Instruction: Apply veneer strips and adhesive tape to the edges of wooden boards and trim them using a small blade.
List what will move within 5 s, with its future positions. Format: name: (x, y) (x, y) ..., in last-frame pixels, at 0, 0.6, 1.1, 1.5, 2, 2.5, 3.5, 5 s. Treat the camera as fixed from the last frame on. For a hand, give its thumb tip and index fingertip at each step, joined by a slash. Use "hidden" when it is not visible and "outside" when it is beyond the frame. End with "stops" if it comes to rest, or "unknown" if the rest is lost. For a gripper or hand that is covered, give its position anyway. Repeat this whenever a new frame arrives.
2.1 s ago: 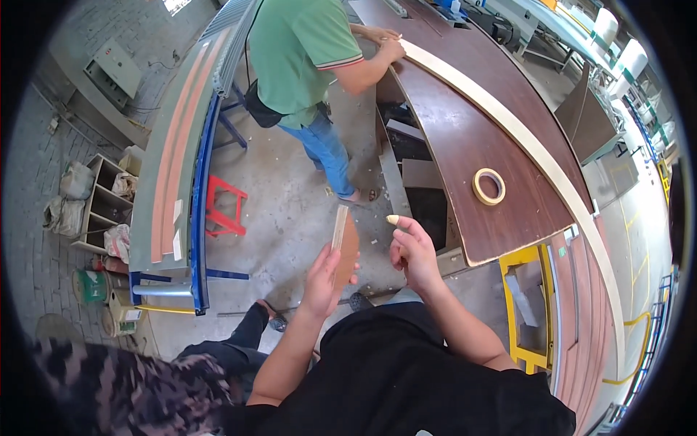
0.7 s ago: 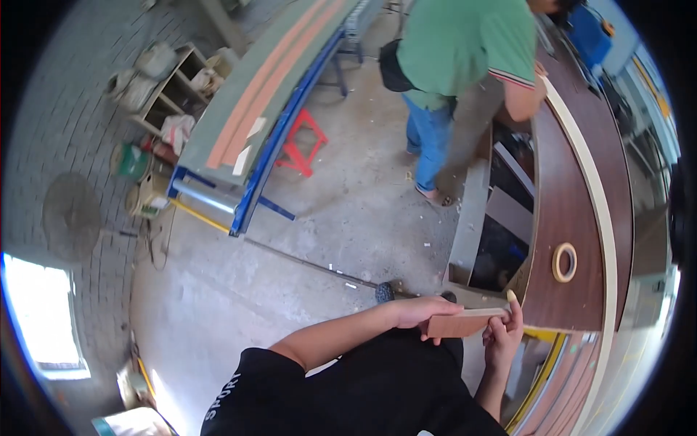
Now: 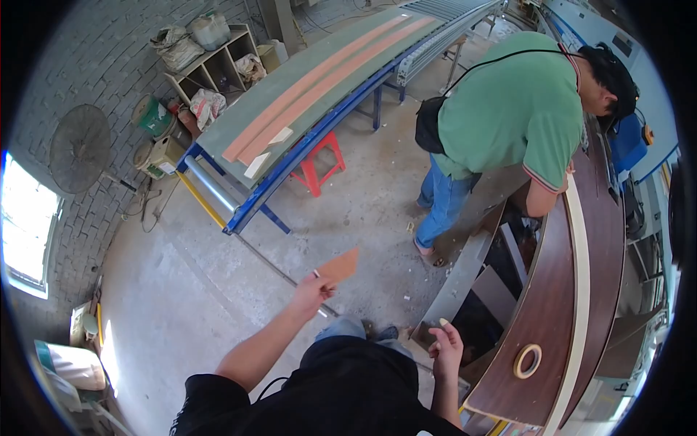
small reddish wooden offcut: (338, 268) (310, 129) (303, 114) stops
left hand: (328, 276)/(331, 273) (310, 138)/(310, 141) (267, 177)/(256, 160) (303, 154)/(307, 140) (417, 254)/(435, 250) (483, 317)/(484, 322) (515, 351)/(523, 352) (509, 351)/(530, 348)
right hand: (440, 330)/(442, 322) (407, 286)/(409, 277) (382, 248)/(388, 252) (379, 253)/(392, 256) (425, 299)/(437, 295) (476, 317)/(488, 326) (531, 378)/(537, 376) (512, 400)/(522, 404)

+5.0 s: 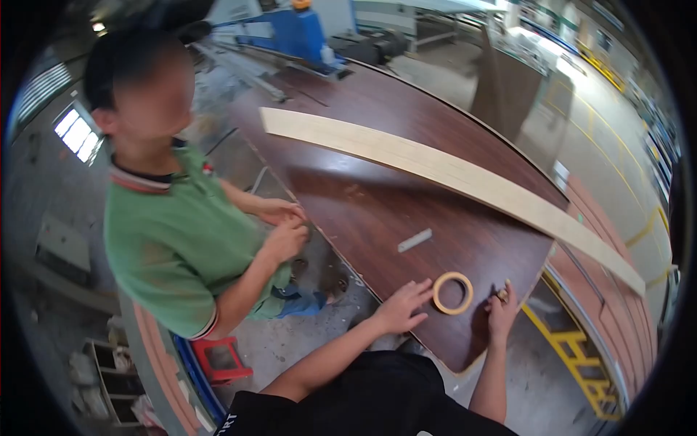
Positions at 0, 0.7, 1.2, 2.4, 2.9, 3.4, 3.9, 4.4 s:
long veneered wooden board: (474, 180) (474, 180) (474, 180) (474, 180) (474, 180) (474, 180) (516, 196) (560, 218)
left hand: (423, 314)/(432, 288) (417, 306)/(417, 283) (324, 393)/(322, 390) (394, 324)/(388, 319) (379, 329)/(373, 327) (384, 331)/(376, 328) (397, 322)/(386, 319) (469, 280)/(455, 263)
right hand: (494, 298)/(507, 281) (506, 283)/(500, 277) (543, 292)/(546, 280) (633, 167)/(633, 150) (606, 73)/(612, 60) (562, 188)/(562, 182) (561, 231)/(567, 214) (593, 265)/(592, 266)

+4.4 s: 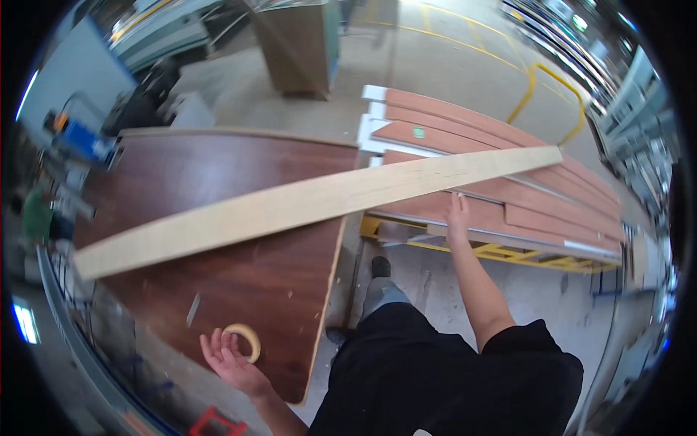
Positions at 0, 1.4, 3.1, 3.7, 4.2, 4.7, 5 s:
long veneered wooden board: (332, 196) (305, 285) (578, 230) (583, 204) (441, 127) stops
left hand: (219, 351)/(206, 337) (239, 315)/(259, 233) (533, 187)/(526, 189) (517, 160)/(514, 161) (555, 227)/(553, 231) (550, 331)/(546, 333) (530, 369)/(530, 367)
right hand: (453, 194)/(457, 190) (574, 204)/(555, 192) (630, 272)/(627, 269) (606, 209)/(606, 211) (599, 217)/(598, 217) (575, 222)/(571, 218) (556, 260)/(557, 261)

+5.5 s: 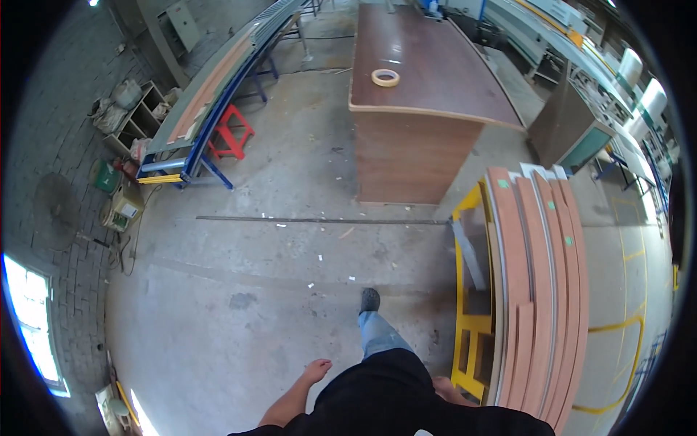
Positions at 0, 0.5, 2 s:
left hand: (330, 362)/(329, 362) (272, 285)/(274, 288) (306, 122)/(304, 127)
right hand: (427, 380)/(427, 382) (363, 184)/(365, 185) (341, 96)/(348, 99)

